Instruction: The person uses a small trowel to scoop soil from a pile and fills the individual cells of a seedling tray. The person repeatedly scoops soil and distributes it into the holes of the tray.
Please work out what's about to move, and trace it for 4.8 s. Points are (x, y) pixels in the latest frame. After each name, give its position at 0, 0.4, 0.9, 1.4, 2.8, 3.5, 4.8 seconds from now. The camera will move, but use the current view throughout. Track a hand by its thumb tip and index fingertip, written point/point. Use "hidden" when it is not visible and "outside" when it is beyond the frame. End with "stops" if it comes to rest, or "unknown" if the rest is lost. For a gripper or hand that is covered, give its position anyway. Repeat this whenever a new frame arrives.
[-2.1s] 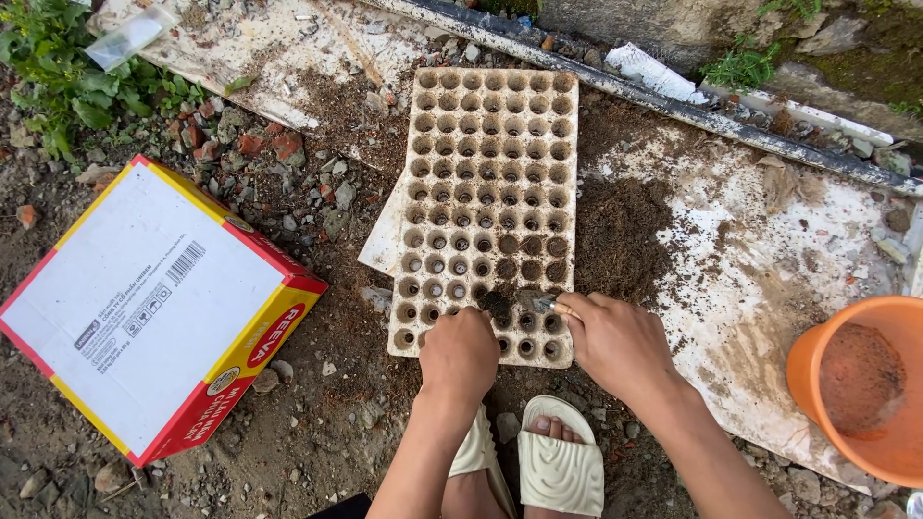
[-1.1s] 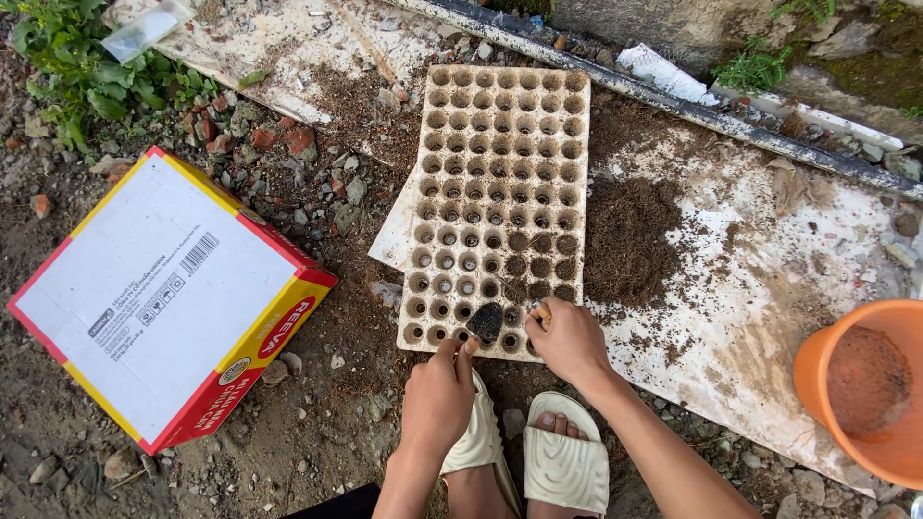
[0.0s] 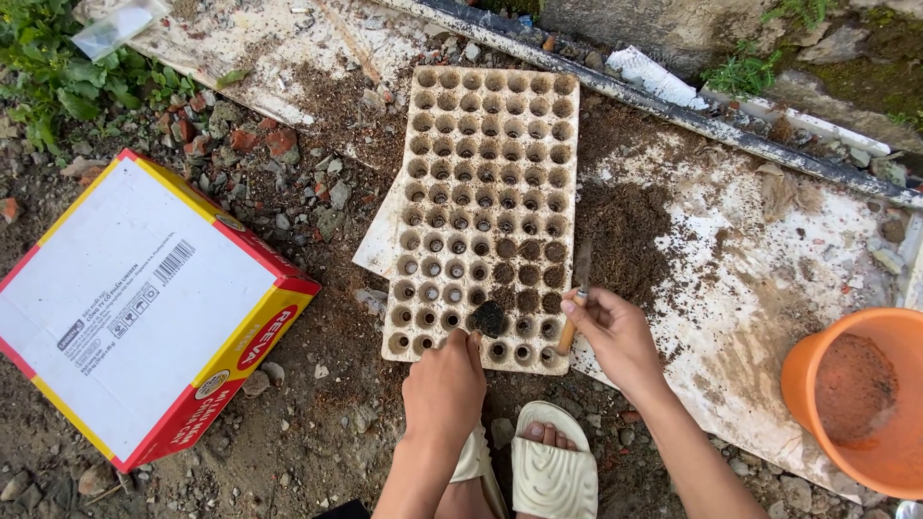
mini trowel with black pointed blade: (479, 330) (470, 324) (466, 322) (464, 322) (463, 319) (457, 327) (471, 320)
mini trowel with narrow steel blade and wooden handle: (577, 297) (527, 290) (507, 285) (507, 285) (500, 287) (498, 282) (505, 292)
left hand: (470, 337)/(462, 356) (458, 331)/(447, 348) (456, 335)/(445, 344) (444, 346)/(443, 343) (449, 342)/(444, 333) (443, 346)/(441, 341) (438, 347)/(460, 331)
right hand: (569, 311)/(563, 302) (519, 298)/(511, 296) (498, 288)/(494, 282) (503, 290)/(500, 288) (493, 291)/(488, 287) (491, 285)/(491, 289) (495, 295)/(490, 287)

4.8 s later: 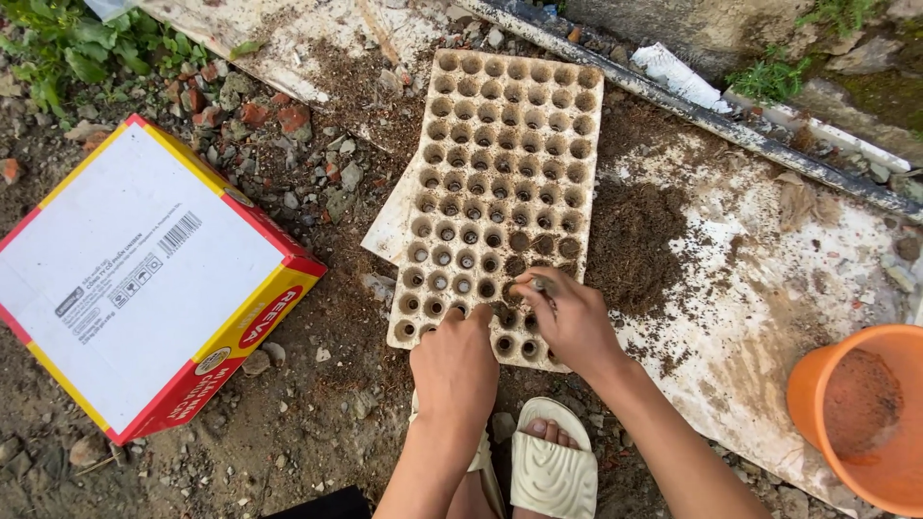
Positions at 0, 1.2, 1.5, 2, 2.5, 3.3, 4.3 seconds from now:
mini trowel with narrow steel blade and wooden handle: (534, 285) (527, 273) (523, 282) (521, 278) (515, 285) (530, 278) (522, 283)

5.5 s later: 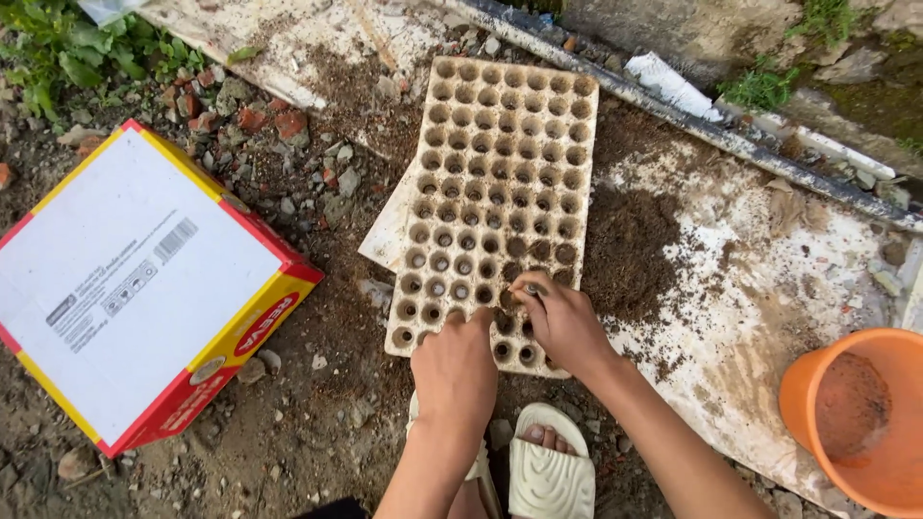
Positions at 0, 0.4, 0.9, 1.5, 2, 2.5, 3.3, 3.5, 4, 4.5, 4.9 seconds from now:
white seedling tray: (496, 213) (496, 213) (496, 213) (496, 213) (496, 213) (496, 213) (507, 174) (540, 129) (564, 117) stops
mini trowel with black pointed blade: hidden hidden hidden hidden (444, 313) (383, 326) (377, 294) (410, 211) (633, 223) (608, 233) (592, 309)
mini trowel with narrow steel blade and wooden handle: (528, 288) (529, 286) (519, 287) (533, 292) (718, 351) (613, 387) (624, 331) (695, 300) (851, 416) (862, 373) (708, 360)
left hand: (470, 343)/(480, 319) (459, 340)/(482, 320) (465, 341)/(486, 320) (474, 356)/(481, 335) (439, 326)/(438, 346) (417, 349)/(382, 349) (417, 306)/(403, 312) (416, 248)/(407, 252) (615, 255)/(615, 253) (599, 233)/(590, 234) (582, 339)/(580, 314)
right hand: (523, 293)/(516, 284) (520, 286)/(513, 278) (510, 291)/(507, 282) (526, 298)/(519, 293) (685, 372)/(675, 351) (608, 396)/(589, 391) (615, 339)/(596, 334) (685, 321)/(660, 324) (850, 444)/(815, 420) (874, 400)/(846, 385) (712, 375)/(700, 367)

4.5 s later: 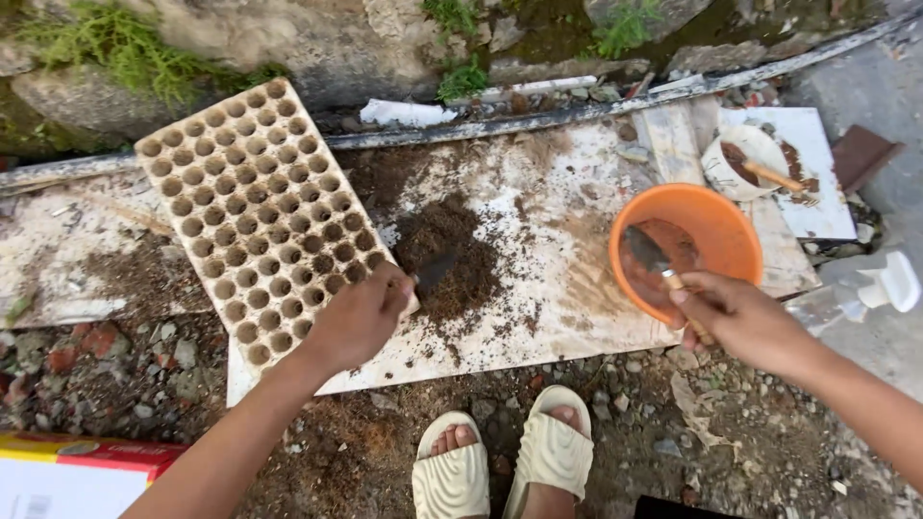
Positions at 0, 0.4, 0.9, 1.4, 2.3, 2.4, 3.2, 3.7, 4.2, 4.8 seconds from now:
mini trowel with black pointed blade: (412, 283) (451, 341) (478, 312) (476, 315) (471, 321) (468, 321) (385, 317) (398, 305) (397, 289) (399, 289)
mini trowel with narrow steel blade and wooden handle: (669, 278) (569, 327) (523, 299) (521, 305) (513, 309) (513, 312) (479, 301) (443, 288) (437, 273) (428, 275)
left hand: (400, 290)/(403, 289) (452, 375)/(447, 350) (479, 331)/(478, 314) (471, 323)/(483, 320) (468, 332)/(479, 322) (465, 332)/(476, 322) (377, 329)/(388, 325) (397, 311)/(404, 332) (394, 302)/(393, 314) (392, 308)/(392, 310)
right hand: (683, 297)/(668, 291) (574, 339)/(570, 334) (521, 312)/(526, 303) (527, 320)/(530, 308) (524, 323)/(522, 313) (523, 330)/(523, 318) (494, 320)/(487, 299) (462, 299)/(447, 288) (461, 279)/(449, 276) (453, 286)/(436, 276)

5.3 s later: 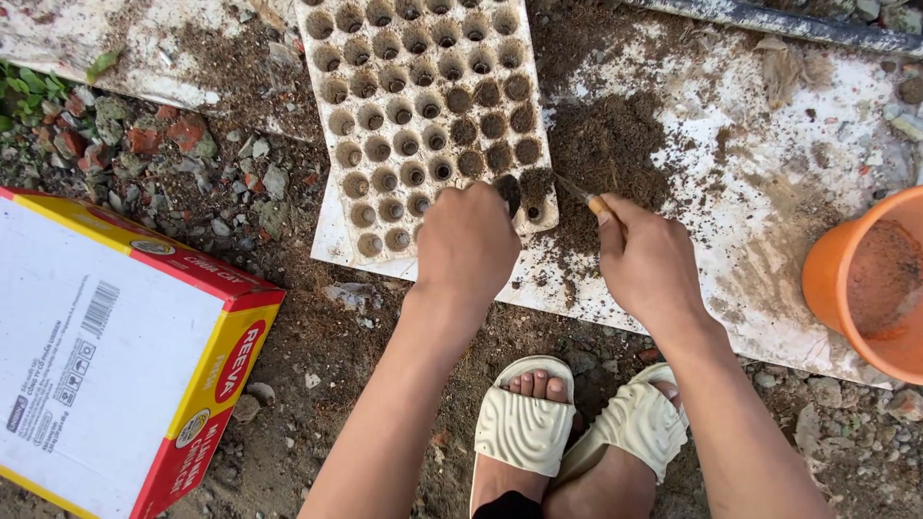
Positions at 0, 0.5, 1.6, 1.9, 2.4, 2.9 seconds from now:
mini trowel with black pointed blade: (505, 202) (509, 222) (531, 187) (530, 177) (503, 200) (524, 189)
mini trowel with narrow steel blade and wooden handle: (593, 203) (558, 201) (565, 201) (590, 175) (592, 182) (578, 197)
left hand: (487, 224)/(484, 228) (506, 232)/(494, 249) (497, 199)/(496, 201) (511, 215)/(515, 199) (465, 235)/(504, 204) (488, 228)/(518, 185)
right hand: (611, 224)/(602, 208) (580, 223)/(571, 202) (590, 223)/(571, 208) (621, 199)/(604, 183) (620, 212)/(608, 187) (611, 232)/(593, 193)

